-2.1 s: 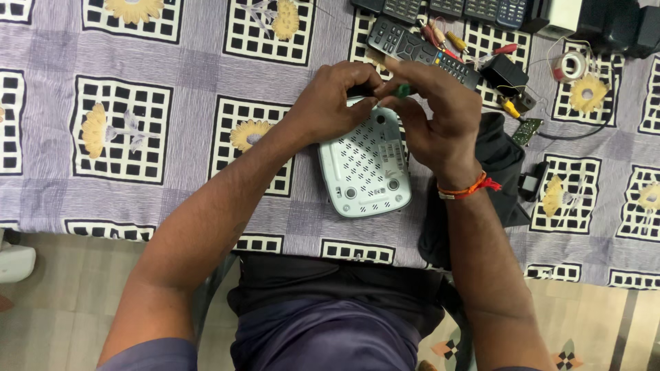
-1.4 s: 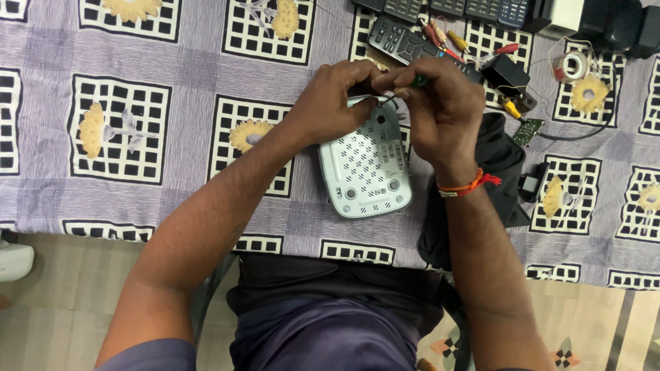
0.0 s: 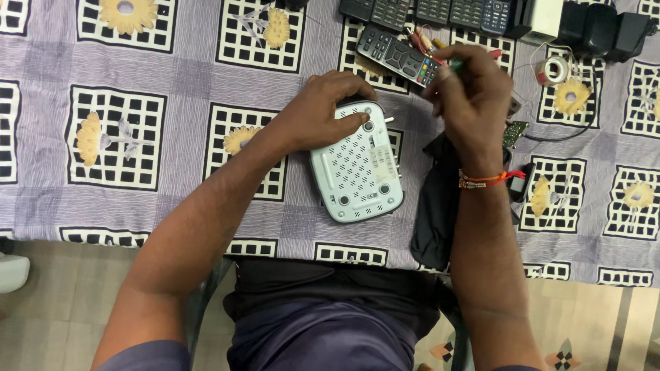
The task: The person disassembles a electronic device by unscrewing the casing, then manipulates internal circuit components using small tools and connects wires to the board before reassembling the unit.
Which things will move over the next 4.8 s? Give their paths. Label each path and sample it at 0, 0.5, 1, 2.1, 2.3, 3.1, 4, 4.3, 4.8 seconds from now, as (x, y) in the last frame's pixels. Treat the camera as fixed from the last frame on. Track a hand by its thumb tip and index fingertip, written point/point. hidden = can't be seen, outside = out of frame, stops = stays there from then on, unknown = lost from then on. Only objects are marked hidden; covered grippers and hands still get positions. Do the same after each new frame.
grey set-top box: (357, 162) (353, 166) (354, 162) (374, 113) (371, 96) (288, 34) (300, 35) stops
green-handled screwdriver: (450, 67) (403, 121) (403, 116) (464, 89) (476, 94) (362, 91) (307, 96) (306, 98) (304, 103)
left hand: (365, 119)/(370, 100) (361, 118)/(361, 103) (354, 97)/(361, 95) (356, 115)/(363, 88) (341, 96)/(351, 69) (282, 71)/outside (293, 81)/(270, 2) stops
right hand: (443, 69)/(438, 57) (376, 155)/(388, 129) (377, 146)/(379, 132) (427, 86)/(426, 68) (511, 52)/(467, 70) (363, 98)/(375, 91) (334, 119)/(310, 96) (333, 122)/(309, 102) (326, 125)/(307, 108)

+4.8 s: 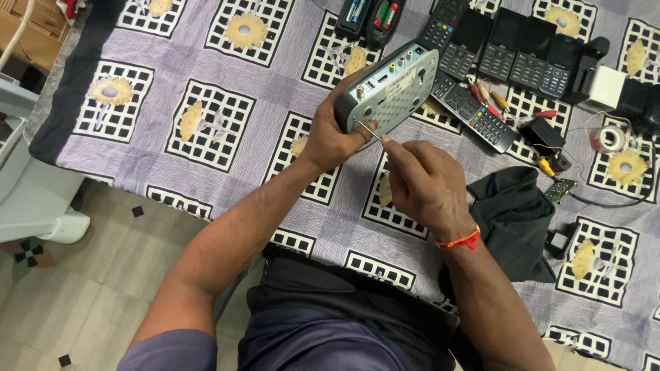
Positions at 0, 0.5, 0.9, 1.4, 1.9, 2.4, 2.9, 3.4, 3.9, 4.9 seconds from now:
grey set-top box: (389, 95) (393, 96) (394, 97) (398, 99) (401, 103) (396, 96) (379, 90) (377, 94) (382, 96) (392, 104)
green-handled screwdriver: (381, 139) (383, 142) (382, 142) (381, 146) (381, 150) (392, 145) (380, 152) (377, 154) (378, 158) (379, 161)
left hand: (375, 127)/(372, 71) (375, 129)/(379, 72) (375, 130)/(379, 75) (384, 133)/(384, 79) (384, 135)/(385, 83) (383, 129)/(383, 74) (366, 106)/(361, 72) (365, 109)/(359, 74) (370, 115)/(363, 71) (374, 129)/(376, 81)
right hand: (394, 161)/(384, 141) (393, 162)/(388, 145) (392, 162)/(387, 144) (390, 165)/(389, 146) (390, 169)/(386, 156) (393, 155)/(395, 149) (390, 168)/(384, 153) (392, 175)/(380, 152) (387, 175)/(383, 157) (386, 174)/(384, 166)

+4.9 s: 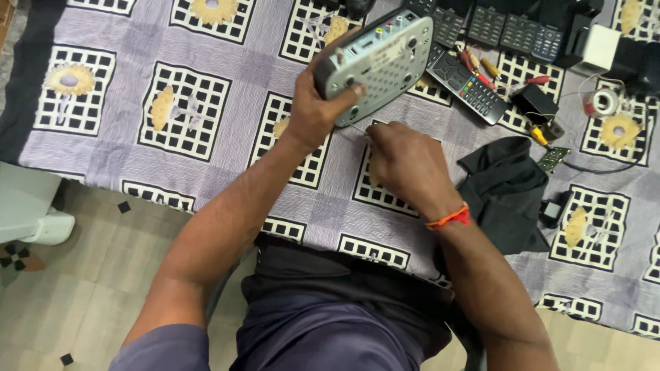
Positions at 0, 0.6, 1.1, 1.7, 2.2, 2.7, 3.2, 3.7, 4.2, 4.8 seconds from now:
grey set-top box: (375, 67) (348, 68) (352, 69) (353, 70) (361, 75) (360, 75) (352, 85) (358, 97) (359, 102) (358, 104)
green-handled screwdriver: (365, 133) (439, 97) (427, 98) (422, 98) (414, 101) (412, 100) (472, 95) (443, 90) (439, 91) (436, 94)
left hand: (357, 97)/(356, 41) (325, 76)/(328, 39) (330, 78)/(327, 36) (331, 82)/(330, 38) (342, 94)/(344, 82) (340, 96)/(344, 81) (323, 84)/(339, 41) (332, 103)/(346, 46) (332, 116)/(341, 63) (330, 117)/(339, 65)
right hand: (373, 146)/(371, 137) (441, 109)/(441, 102) (431, 109)/(431, 101) (425, 111)/(426, 104) (431, 119)/(428, 117) (424, 118)/(419, 113) (469, 101)/(465, 73) (449, 106)/(447, 92) (444, 110)/(444, 95) (442, 111)/(442, 97)

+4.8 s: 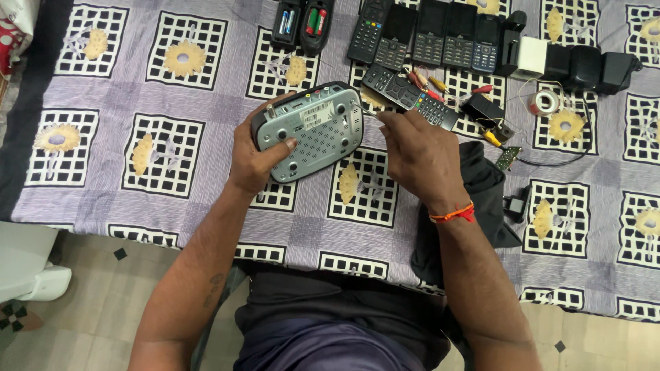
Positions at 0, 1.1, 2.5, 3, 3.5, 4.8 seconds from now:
grey set-top box: (309, 132) (314, 134) (215, 97) (205, 104) (199, 111) (199, 111)
green-handled screwdriver: (376, 116) (371, 120) (455, 114) (438, 124) (416, 156) (426, 128)
black remote control with coloured buttons: (409, 97) (409, 97) (409, 97) (403, 108) (353, 147) (372, 156)
left hand: (289, 146)/(292, 102) (296, 164)/(298, 113) (217, 141)/(218, 89) (160, 140)/(183, 85) (308, 150)/(314, 100) (358, 121)/(356, 121)
right hand: (384, 130)/(381, 119) (380, 136)/(382, 134) (452, 104)/(462, 104) (424, 143)/(441, 115) (393, 158)/(403, 135) (432, 147)/(419, 134)

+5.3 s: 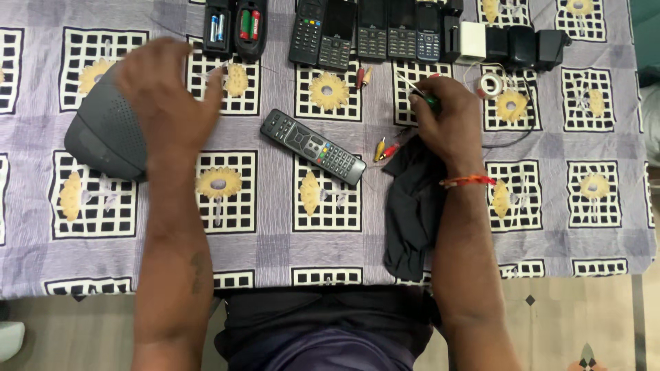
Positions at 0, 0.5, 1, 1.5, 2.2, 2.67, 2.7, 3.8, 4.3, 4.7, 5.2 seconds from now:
grey set-top box: (111, 124) (129, 113) (167, 127) (165, 137) (177, 141) (177, 141) (177, 141) (255, 129) (255, 139) (260, 147) (260, 147)
green-handled screwdriver: (425, 97) (411, 129) stops
black remote control with coloured buttons: (312, 146) (312, 146) (312, 146) (312, 146) (304, 149) (363, 122) (364, 122) (368, 114) (372, 97) stops
yellow RCA plug: (379, 149) (379, 149) (379, 149) (373, 150) (367, 144) (403, 126) (402, 126) (398, 110) (327, 139) (318, 153) (330, 146)
red RCA plug: (391, 150) (391, 150) (432, 113) (417, 121) stops
left hand: (216, 77)/(191, 59) (195, 116)/(126, 60) (213, 105)/(131, 68) (221, 122)/(151, 84) (226, 124)/(149, 85) (222, 136)/(158, 84) (222, 136)/(159, 85) (283, 120)/(242, 78) (290, 139)/(248, 87) (275, 126)/(252, 89) (273, 126)/(253, 92)
right hand: (414, 96)/(419, 87) (402, 136)/(396, 122) (439, 112)/(445, 108) (360, 163)/(365, 145) (311, 176)/(301, 131) (404, 119)/(399, 107) (410, 118)/(402, 108) (398, 111)/(400, 104) (331, 140)/(324, 126) (317, 161)/(314, 146) (332, 152)/(327, 139)

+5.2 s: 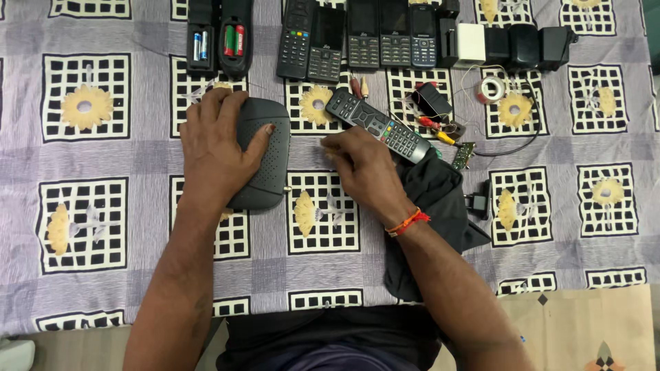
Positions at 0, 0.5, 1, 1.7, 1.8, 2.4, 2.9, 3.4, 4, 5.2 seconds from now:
black remote control with coloured buttons: (377, 125) (377, 125) (377, 125) (377, 125) (377, 125) (362, 126) (368, 151) (364, 150) (346, 135) (346, 135)
yellow RCA plug: (329, 150) (305, 149) (303, 151) (294, 154) (294, 153) (289, 161) stops
red RCA plug: (355, 87) (355, 87) (355, 87) (355, 87) (355, 87) (355, 87) (355, 87) hidden hidden (342, 113)
left hand: (268, 131)/(244, 95) (267, 126)/(243, 91) (271, 127)/(245, 92) (270, 130)/(247, 95) (270, 130)/(246, 94) (262, 131)/(241, 97) (268, 132)/(246, 98) (266, 131)/(242, 97) (264, 131)/(239, 96) (261, 136)/(243, 115)
right hand: (332, 155)/(326, 142) (318, 155)/(314, 146) (311, 158)/(311, 151) (307, 157)/(302, 151) (306, 157)/(302, 151) (337, 127)/(337, 104) (359, 135)/(363, 113) (335, 122)/(340, 102) (340, 111)/(344, 110) (331, 129)/(327, 126)

